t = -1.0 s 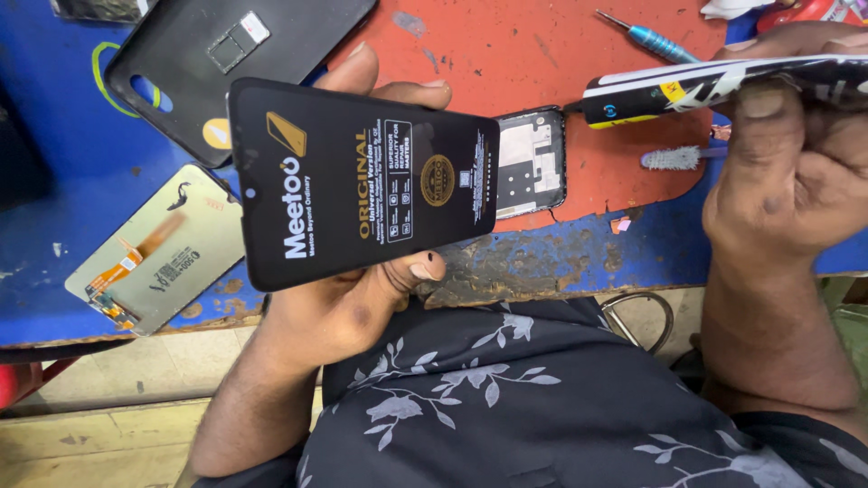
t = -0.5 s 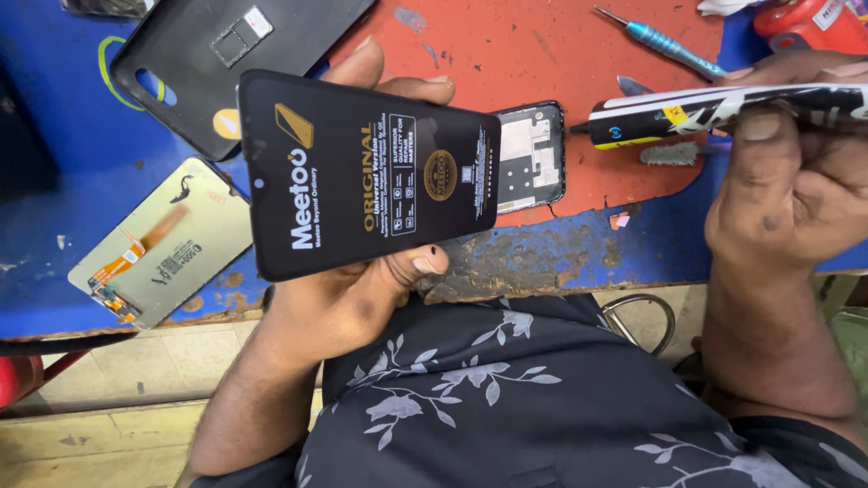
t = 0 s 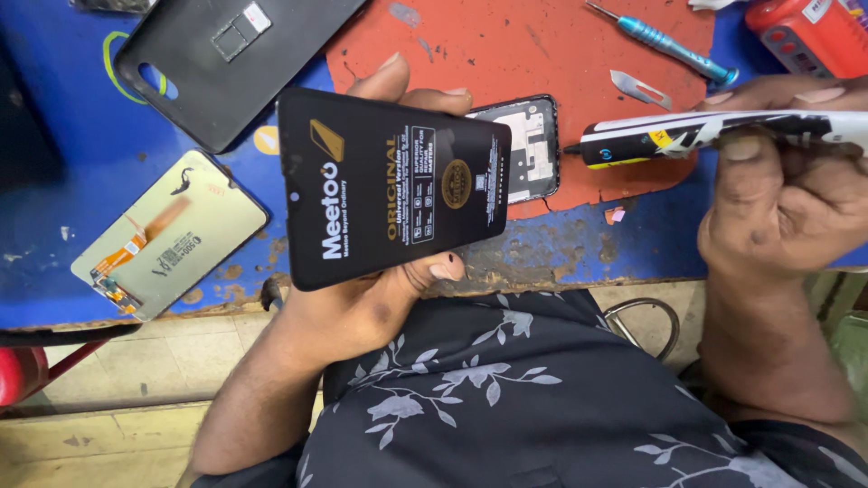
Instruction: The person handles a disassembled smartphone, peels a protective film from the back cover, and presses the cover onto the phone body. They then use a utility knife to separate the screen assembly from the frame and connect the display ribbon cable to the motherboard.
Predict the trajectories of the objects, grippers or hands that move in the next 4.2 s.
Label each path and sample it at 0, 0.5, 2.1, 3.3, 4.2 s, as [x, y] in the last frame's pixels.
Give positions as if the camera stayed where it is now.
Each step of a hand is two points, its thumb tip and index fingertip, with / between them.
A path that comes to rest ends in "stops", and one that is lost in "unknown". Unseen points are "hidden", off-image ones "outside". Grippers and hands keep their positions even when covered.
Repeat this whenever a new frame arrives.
Meetoo replacement phone screen: [393, 186] [404, 192] [409, 188] [709, 122] [714, 130]
left hand: [472, 261]/[385, 85] [476, 266]/[392, 96] [491, 273]/[381, 95] [478, 155]/[495, 138] [466, 160]/[485, 142]
right hand: [746, 122]/[773, 112] [730, 122]/[755, 112] [642, 102]/outside [568, 231]/[573, 92] [572, 239]/[569, 94]

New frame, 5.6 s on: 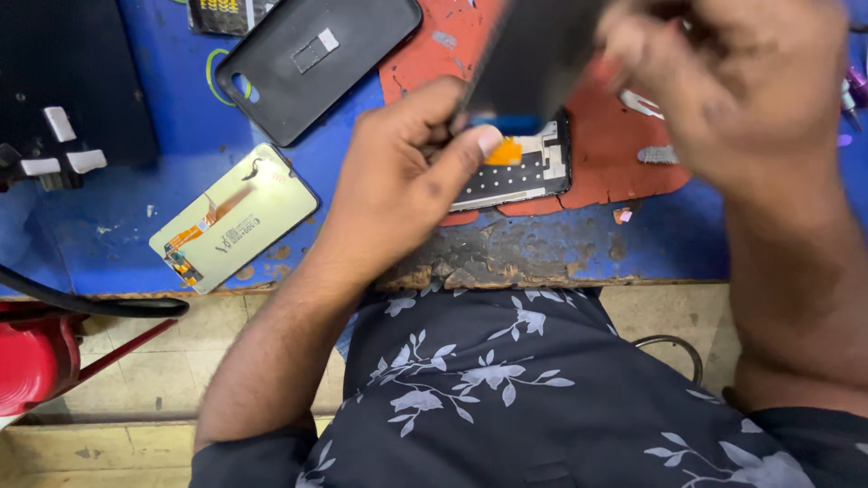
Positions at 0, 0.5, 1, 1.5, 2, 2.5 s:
Meetoo replacement phone screen: [529, 57] [469, 49] [462, 46] [482, 55] stops
small scalpel blade: [642, 104] [605, 53] [571, 7] [550, 71] [534, 86] [527, 108]
left hand: [498, 136]/[496, 128] [463, 122]/[459, 132] [463, 118]/[476, 99] [479, 128]/[486, 131] [484, 133]/[483, 140] [497, 141]/[505, 96]
right hand: [612, 52]/[620, 45] [565, 27]/[587, 19] [606, 13]/[604, 5] [568, 73]/[576, 57] [557, 92]/[559, 71] [546, 102]/[562, 99]

